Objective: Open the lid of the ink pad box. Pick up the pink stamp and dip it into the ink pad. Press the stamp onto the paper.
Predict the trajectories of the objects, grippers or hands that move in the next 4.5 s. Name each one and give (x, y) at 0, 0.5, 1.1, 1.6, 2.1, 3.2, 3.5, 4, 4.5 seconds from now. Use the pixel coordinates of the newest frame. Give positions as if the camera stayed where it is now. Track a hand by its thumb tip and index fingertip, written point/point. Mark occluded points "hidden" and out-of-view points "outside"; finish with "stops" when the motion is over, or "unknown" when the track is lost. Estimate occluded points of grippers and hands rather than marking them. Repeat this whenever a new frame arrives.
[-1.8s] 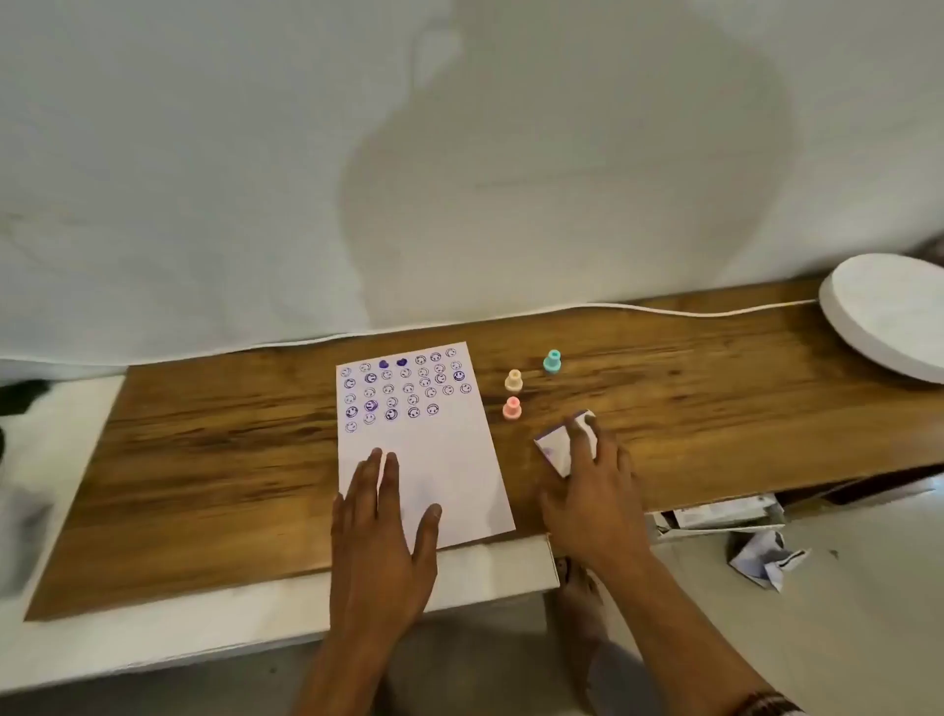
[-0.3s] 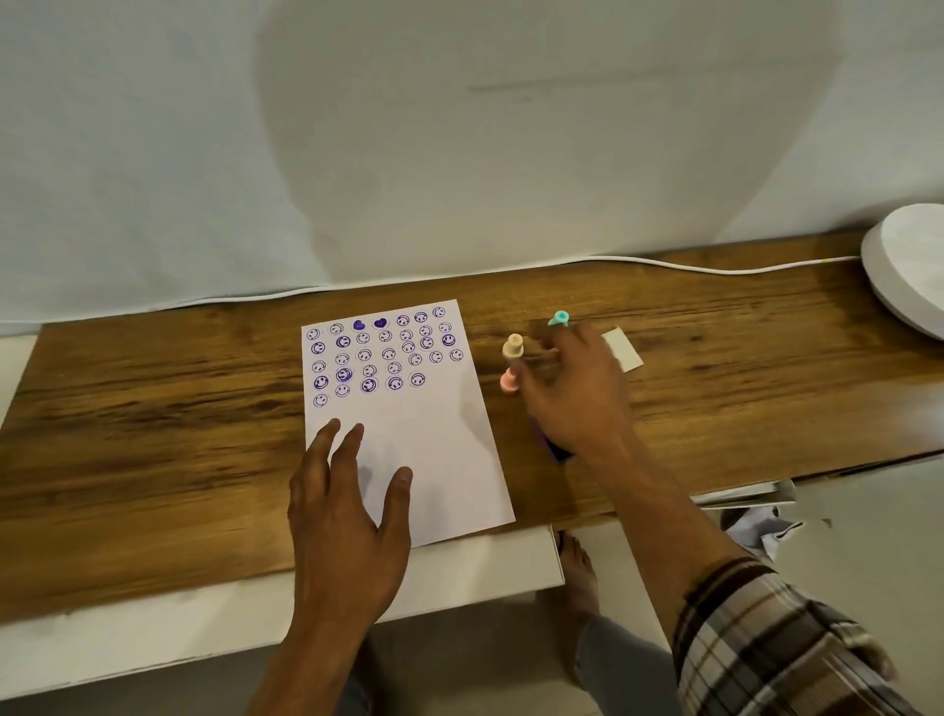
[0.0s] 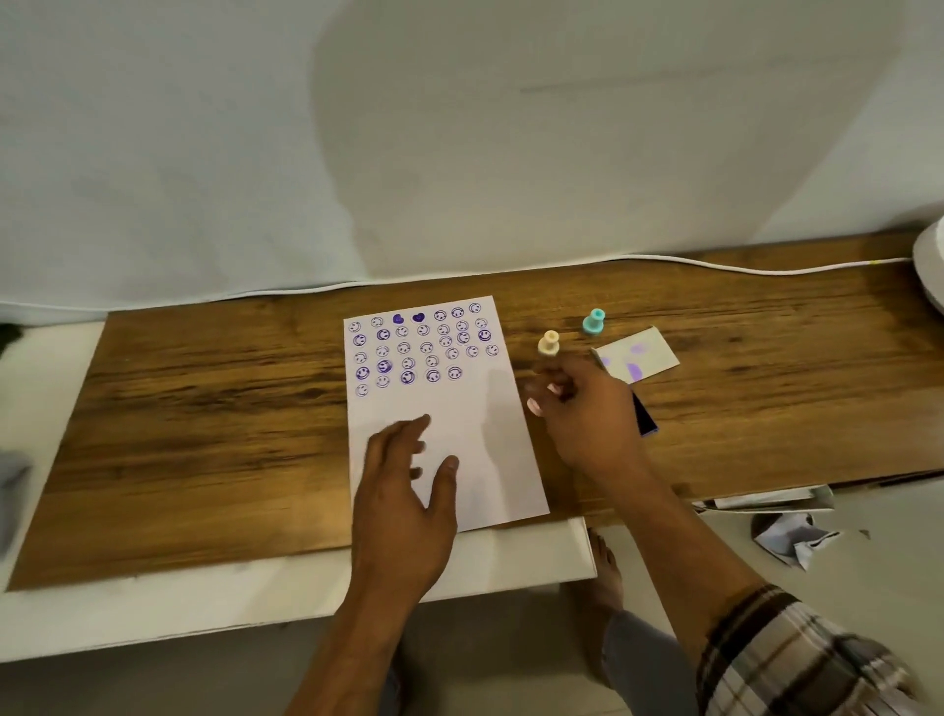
pink stamp: (537, 403) (506, 460) (506, 448) (600, 411) (594, 412) (593, 420) (581, 398) (488, 382) (490, 395)
small pink stamp cap: hidden (486, 462) (487, 452) (462, 444) (459, 441) (462, 445) (460, 447) (466, 503) (468, 501)
left hand: (456, 462)/(425, 417) (483, 477)/(482, 441) (490, 466)/(486, 440) (467, 457)/(465, 440) (462, 453)/(460, 437) (470, 455)/(462, 439) (465, 460)/(456, 440) (463, 515)/(456, 491) (464, 510)/(454, 487)
right hand: (537, 384)/(538, 369) (500, 468)/(507, 440) (504, 456)/(507, 431) (599, 409)/(602, 392) (596, 412)/(601, 396) (592, 419)/(602, 403) (574, 393)/(585, 379) (487, 382)/(490, 358) (488, 396)/(491, 374)

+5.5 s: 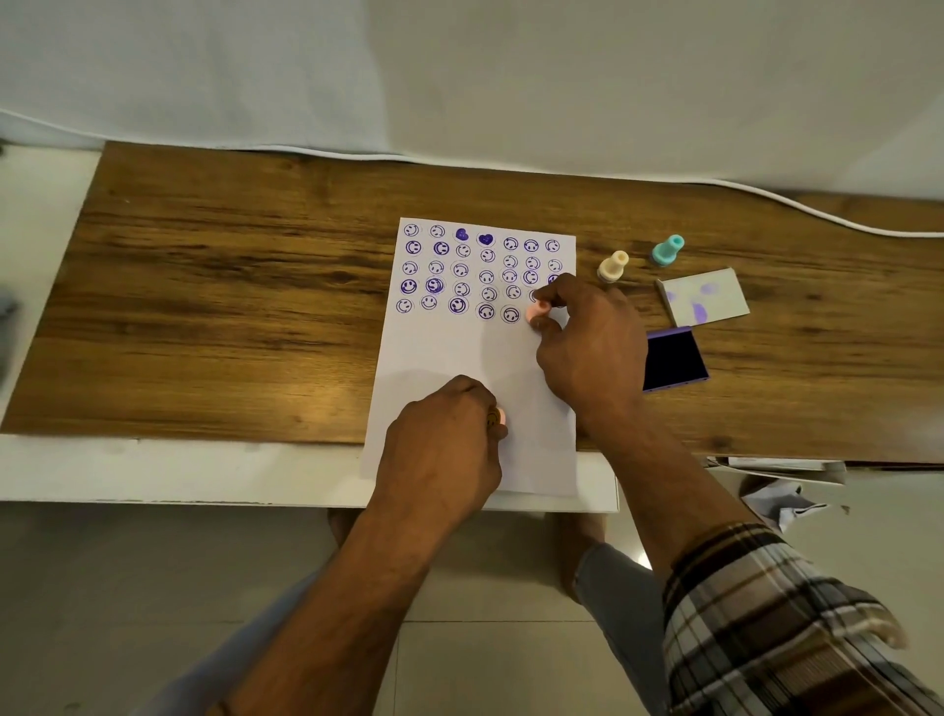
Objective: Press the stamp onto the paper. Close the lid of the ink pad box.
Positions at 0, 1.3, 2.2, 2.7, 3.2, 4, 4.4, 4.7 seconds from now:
white ink pad lid with purple stains: (704, 297) (704, 297) (704, 297) (702, 296) (717, 287) (662, 355) (665, 351) (679, 351)
pink stamp: (537, 312) (557, 359) (611, 313) stops
small pink stamp cap: (501, 418) (534, 361) hidden hidden hidden hidden hidden hidden
left hand: (498, 422)/(486, 401) (532, 373)/(527, 349) (520, 362)/(517, 337) (505, 352)/(507, 330) (498, 351)/(501, 327) (494, 349)/(495, 326) (488, 346)/(488, 325) (444, 352)/(412, 318)
right hand: (539, 314)/(545, 288) (568, 372)/(568, 339) (619, 310)/(632, 292) (667, 286)/(712, 248) (681, 286)/(778, 251) (621, 360)/(710, 314) (623, 356)/(709, 310) (589, 362)/(629, 331)

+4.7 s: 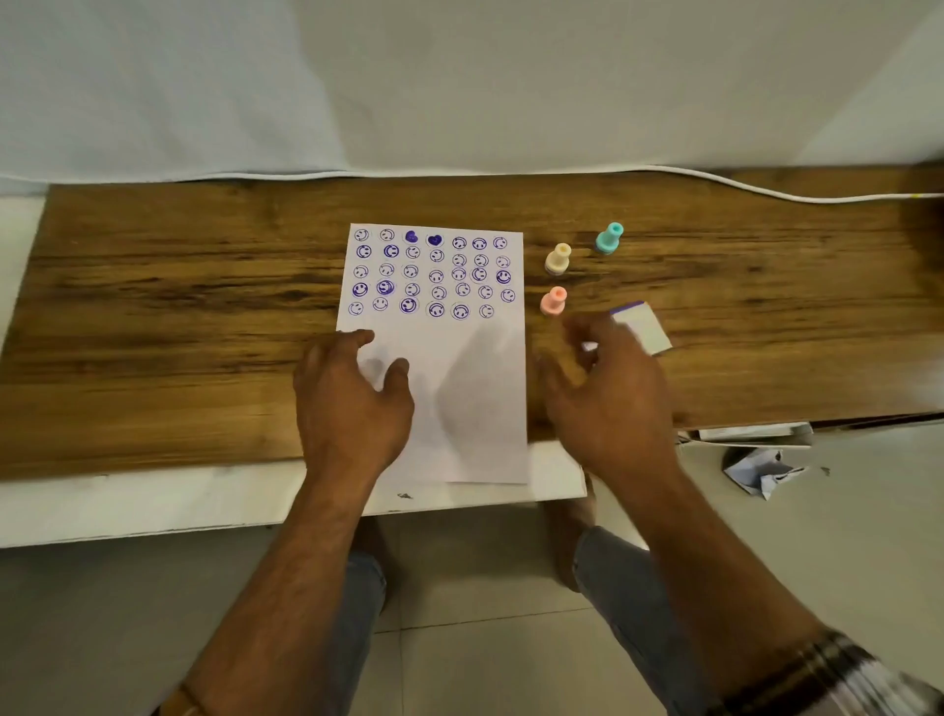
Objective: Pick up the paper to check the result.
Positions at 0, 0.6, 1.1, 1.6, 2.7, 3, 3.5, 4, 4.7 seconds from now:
white paper with purple stamp marks: (432, 348) (430, 340) (432, 311) (426, 294) (429, 292) (427, 292) (429, 292) (437, 335) (432, 336)
left hand: (398, 358)/(366, 329) (374, 338)/(369, 347) (353, 355)/(350, 330) (354, 349)/(353, 331) (355, 345)/(352, 325) (353, 343)/(350, 322) (351, 344)/(351, 324) (381, 367)/(350, 316) (403, 346)/(347, 295)
right hand: (537, 353)/(573, 319) (481, 413)/(503, 347) (504, 354)/(529, 318) (519, 338)/(523, 333) (521, 333)/(526, 328) (521, 332)/(525, 328) (522, 332)/(525, 328) (516, 343)/(524, 340) (485, 321)/(542, 239)

